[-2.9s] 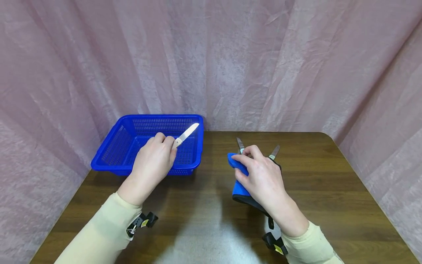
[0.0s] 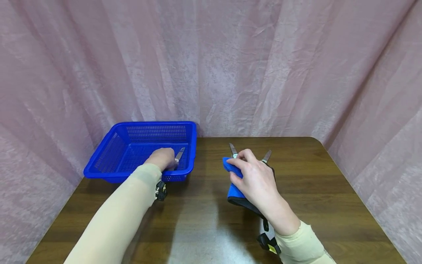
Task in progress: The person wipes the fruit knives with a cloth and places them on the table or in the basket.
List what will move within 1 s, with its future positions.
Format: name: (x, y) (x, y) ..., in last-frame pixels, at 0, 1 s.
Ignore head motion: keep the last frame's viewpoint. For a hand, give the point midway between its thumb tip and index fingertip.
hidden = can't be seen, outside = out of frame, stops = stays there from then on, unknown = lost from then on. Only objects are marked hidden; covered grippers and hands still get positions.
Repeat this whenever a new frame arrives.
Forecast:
blue cloth with black trim: (239, 185) (248, 183)
left hand: (171, 165) (178, 140)

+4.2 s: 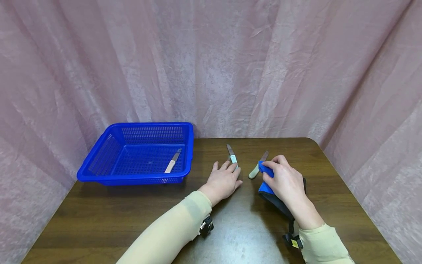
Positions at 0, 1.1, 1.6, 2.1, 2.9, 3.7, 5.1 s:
mint-blue-handled fruit knife: (233, 158) (226, 165) (222, 166) (224, 166) (222, 169) (220, 173) (209, 172)
blue cloth with black trim: (270, 186) (269, 186) (266, 186) (266, 186) (265, 187) (259, 186) (246, 186)
left hand: (239, 175) (231, 181) (224, 178) (217, 174) (211, 176) (211, 176) (201, 175)
right hand: (261, 168) (260, 169) (257, 169) (257, 169) (255, 169) (250, 168) (236, 166)

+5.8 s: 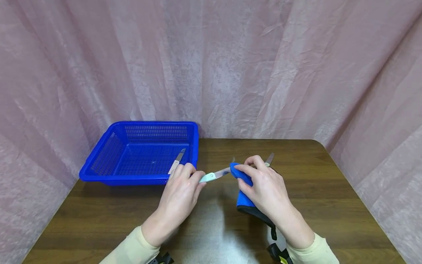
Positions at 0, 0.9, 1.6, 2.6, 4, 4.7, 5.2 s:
blue cloth with black trim: (247, 194) (238, 200) (239, 198) (252, 186) (240, 197) (248, 190) (252, 186)
right hand: (235, 172) (224, 178) (226, 177) (241, 166) (227, 177) (236, 170) (242, 167)

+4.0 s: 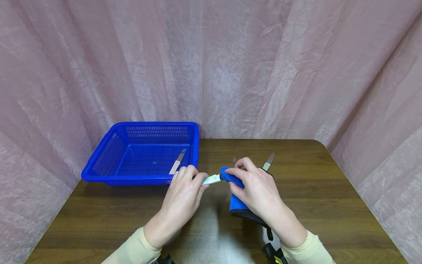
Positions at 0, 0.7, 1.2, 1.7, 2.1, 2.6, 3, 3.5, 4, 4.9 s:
blue cloth with black trim: (241, 197) (248, 189) (253, 186) (243, 194) (240, 199) (242, 196) (247, 192) (251, 187) (254, 184) hidden
right hand: (227, 176) (236, 169) (242, 166) (230, 173) (224, 178) (228, 176) (233, 171) (239, 167) (242, 163) unknown

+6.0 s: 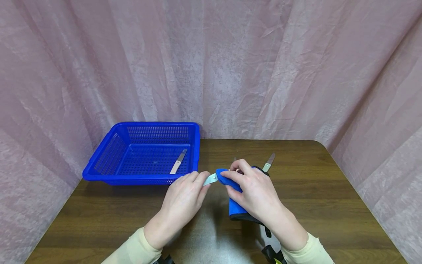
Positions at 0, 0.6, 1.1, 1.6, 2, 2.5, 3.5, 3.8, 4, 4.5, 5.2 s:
blue cloth with black trim: (239, 199) (240, 198) (244, 195) (248, 190) (251, 187) (245, 191) (237, 197) (240, 195) (242, 193) (249, 187) (240, 196)
right hand: (224, 179) (226, 177) (230, 174) (235, 170) (241, 166) (232, 170) (224, 177) (228, 174) (230, 172) (238, 167) (227, 174)

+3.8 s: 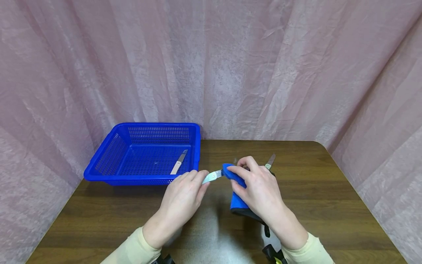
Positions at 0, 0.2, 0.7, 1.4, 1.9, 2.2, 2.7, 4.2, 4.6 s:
mint-blue-handled fruit knife: (214, 175) (214, 175) (215, 174) (215, 176) (214, 178) (214, 178) (215, 175) (196, 165) (188, 157)
blue cloth with black trim: (241, 195) (243, 193) (250, 187) (241, 196) (238, 200) (240, 197) (246, 192) (254, 186) (250, 185)
left hand: (207, 178) (206, 178) (205, 178) (207, 179) (209, 180) (208, 180) (207, 179) (188, 169) (179, 163)
right hand: (228, 174) (231, 172) (239, 167) (227, 174) (224, 179) (227, 177) (234, 172) (242, 166) (240, 166)

